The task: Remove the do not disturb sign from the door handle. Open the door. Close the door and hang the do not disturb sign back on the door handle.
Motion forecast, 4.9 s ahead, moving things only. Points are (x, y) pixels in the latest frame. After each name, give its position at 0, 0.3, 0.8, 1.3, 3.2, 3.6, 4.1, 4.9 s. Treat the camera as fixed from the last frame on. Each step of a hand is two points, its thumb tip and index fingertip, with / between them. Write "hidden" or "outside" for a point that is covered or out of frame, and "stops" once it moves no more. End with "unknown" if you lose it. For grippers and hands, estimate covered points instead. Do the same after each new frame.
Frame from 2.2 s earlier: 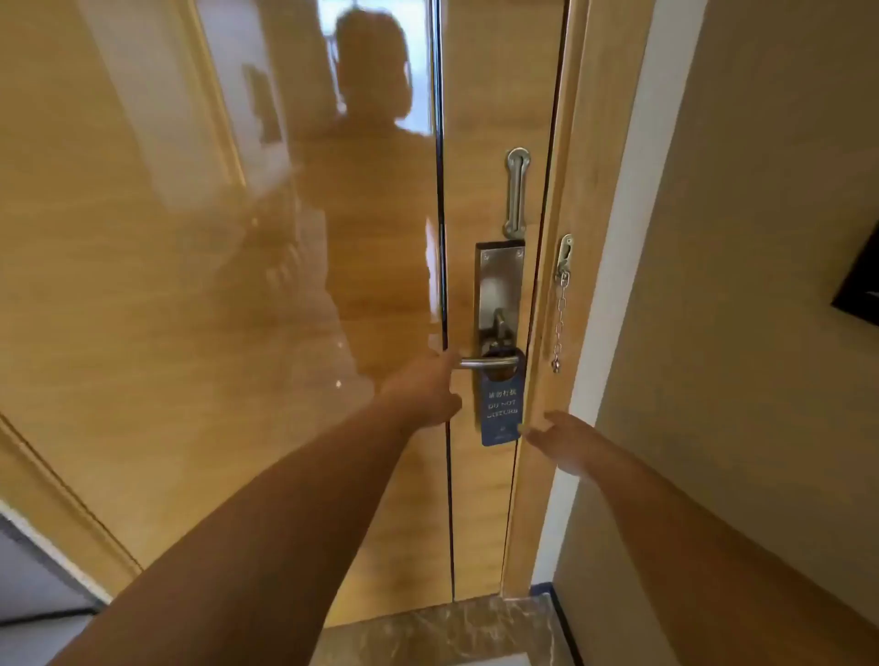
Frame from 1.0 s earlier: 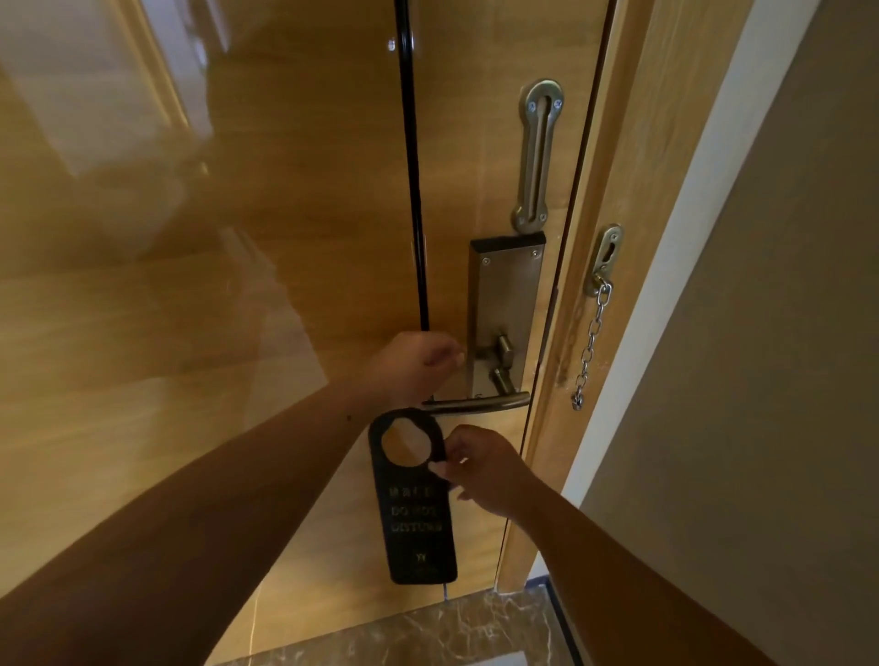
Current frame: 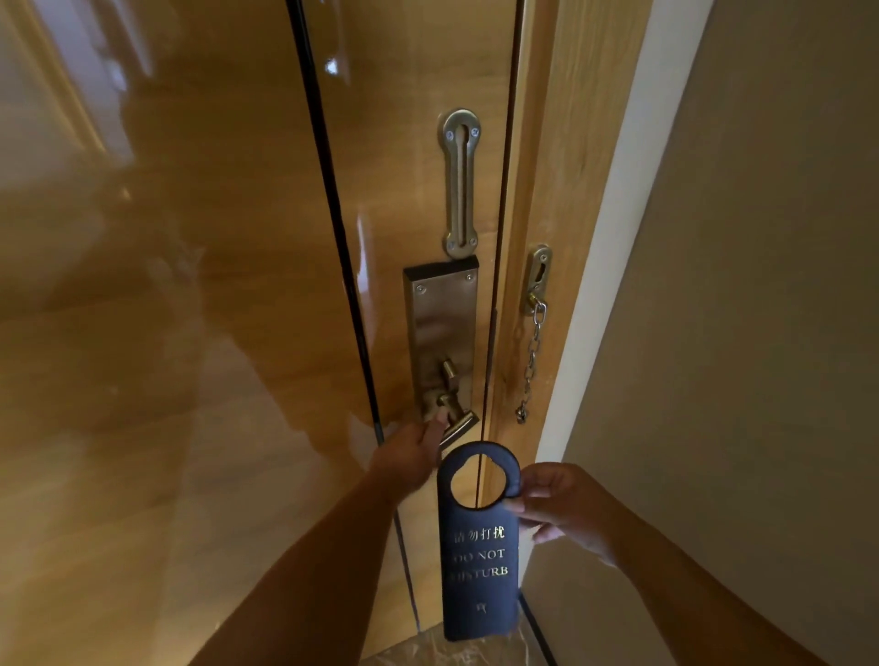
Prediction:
dark blue do not disturb sign: (479, 545) (503, 533) (504, 539) (574, 618) hidden hidden hidden hidden
glossy wooden door: (240, 330) (255, 308) (218, 349) (183, 439) hidden hidden hidden hidden
left hand: (446, 409)/(449, 440) (439, 414)/(452, 437) (435, 418)/(445, 451) (463, 548)/(454, 568) unknown
right hand: (504, 505)/(507, 499) (522, 493)/(529, 493) (528, 500)/(534, 502) (602, 556)/(600, 553) unknown

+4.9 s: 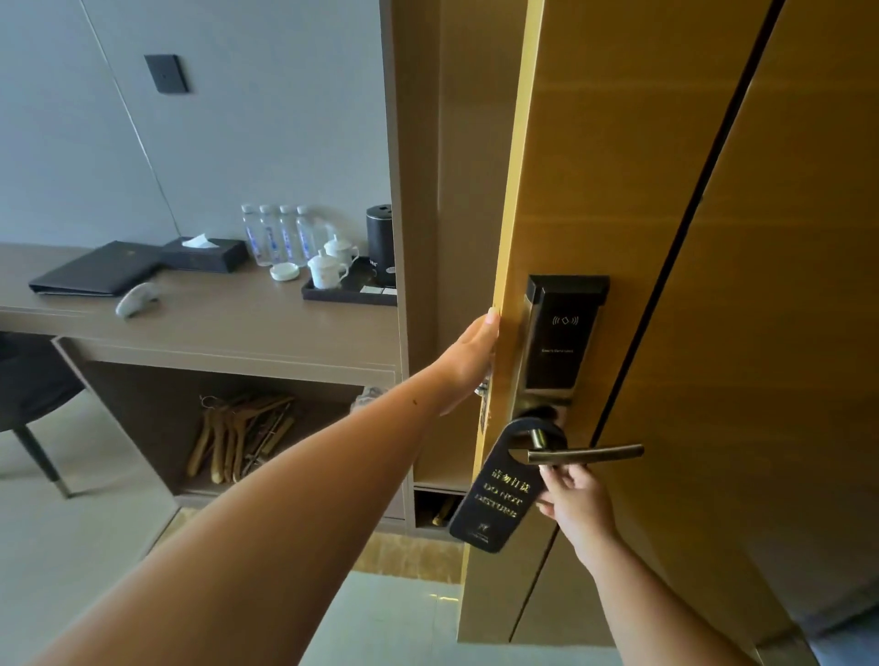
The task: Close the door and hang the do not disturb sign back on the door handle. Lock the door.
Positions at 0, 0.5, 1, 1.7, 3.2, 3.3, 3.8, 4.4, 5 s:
dark blue do not disturb sign: (505, 488) (526, 498) (560, 576) outside hidden hidden hidden hidden hidden
glossy wooden door: (687, 330) (680, 340) (757, 392) outside hidden hidden hidden hidden hidden
left hand: (498, 309)/(502, 318) (500, 325)/(507, 353) (528, 368)/(530, 416) outside unknown
right hand: (541, 464)/(539, 468) (561, 482)/(558, 484) (596, 583)/(603, 567) outside unknown

